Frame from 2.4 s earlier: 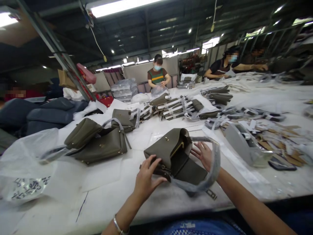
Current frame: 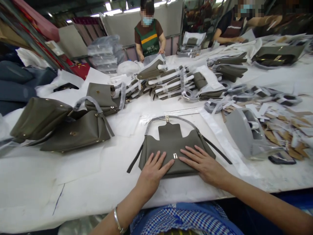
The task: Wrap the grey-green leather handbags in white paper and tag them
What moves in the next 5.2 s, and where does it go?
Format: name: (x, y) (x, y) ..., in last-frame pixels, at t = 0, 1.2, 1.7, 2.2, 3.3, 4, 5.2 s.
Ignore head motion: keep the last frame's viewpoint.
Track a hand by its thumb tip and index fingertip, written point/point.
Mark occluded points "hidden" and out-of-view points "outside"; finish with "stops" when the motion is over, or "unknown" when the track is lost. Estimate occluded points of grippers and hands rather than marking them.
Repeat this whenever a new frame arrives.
white wrapping paper sheet: (123, 123) (118, 131) (171, 153) (175, 153) stops
left hand: (160, 170)/(173, 161) (177, 180)/(179, 162) (178, 183)/(178, 164) (173, 190)/(179, 167) (171, 189)/(175, 172) (170, 164)/(172, 151) (172, 166)/(174, 154)
right hand: (195, 168)/(179, 159) (126, 128)/(122, 129) (205, 164)/(192, 161) (184, 177)/(173, 156) (185, 170)/(171, 161) (185, 171)/(174, 153) (183, 166)/(173, 155)

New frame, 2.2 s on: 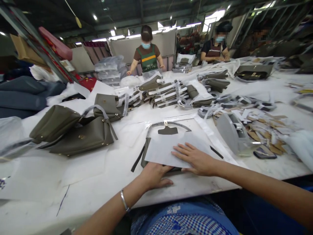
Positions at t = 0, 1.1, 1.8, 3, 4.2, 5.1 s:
white wrapping paper sheet: (174, 149) (173, 150) (173, 151) (173, 150) (172, 148) (173, 156)
left hand: (173, 185)/(177, 164) (171, 183)/(174, 168) (170, 161)/(171, 149) (171, 163)/(173, 153) (167, 146)/(163, 139) (165, 143)/(165, 140)
right hand: (182, 171)/(172, 154) (183, 167)/(170, 158) (183, 166)/(173, 151) (181, 163)/(172, 154) (179, 144)/(176, 137) (176, 143)/(180, 143)

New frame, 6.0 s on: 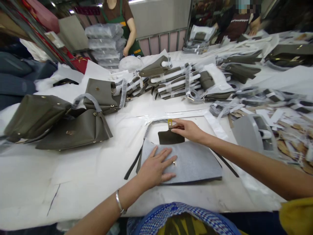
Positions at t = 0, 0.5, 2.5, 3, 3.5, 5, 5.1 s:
white wrapping paper sheet: (182, 163) (169, 151) stops
left hand: (175, 176)/(177, 157) (174, 180)/(172, 162) unknown
right hand: (172, 131)/(167, 124) (183, 163)/(170, 160) unknown

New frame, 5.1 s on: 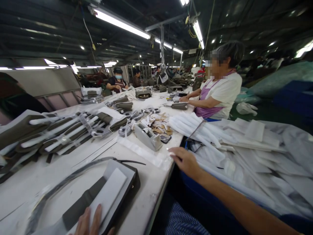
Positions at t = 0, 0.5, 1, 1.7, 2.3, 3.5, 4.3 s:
grey-green leather handbag with gold clasp: (100, 204) (100, 204) (97, 211) (98, 210) (98, 211) (90, 216) (82, 230)
flat white foam pad: hidden hidden (94, 206) (96, 206) (96, 212) (84, 224) (74, 233)
white foam rod: hidden (212, 143) (164, 201) (110, 222) outside hidden hidden
right hand: (175, 156)/(170, 153) (224, 152)/(221, 149) (183, 185)/(172, 184) (133, 203)/(118, 208) (130, 191)/(118, 195) (131, 195)/(130, 183) (148, 156)/(146, 159)

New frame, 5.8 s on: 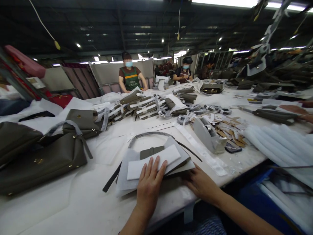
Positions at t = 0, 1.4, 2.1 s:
flat white foam pad: (154, 163) (159, 167) (159, 167)
strip of clear tape: (188, 206) (183, 182) (176, 165)
left hand: (157, 175)/(166, 163) (169, 179)/(175, 169) (167, 180)/(175, 169)
right hand: (187, 181)/(183, 182) (163, 143)/(165, 141) (163, 125)/(164, 124)

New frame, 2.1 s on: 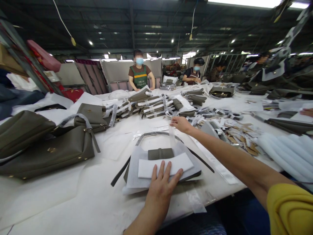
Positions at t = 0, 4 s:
right hand: (171, 125)/(171, 124) (195, 197)/(193, 197)

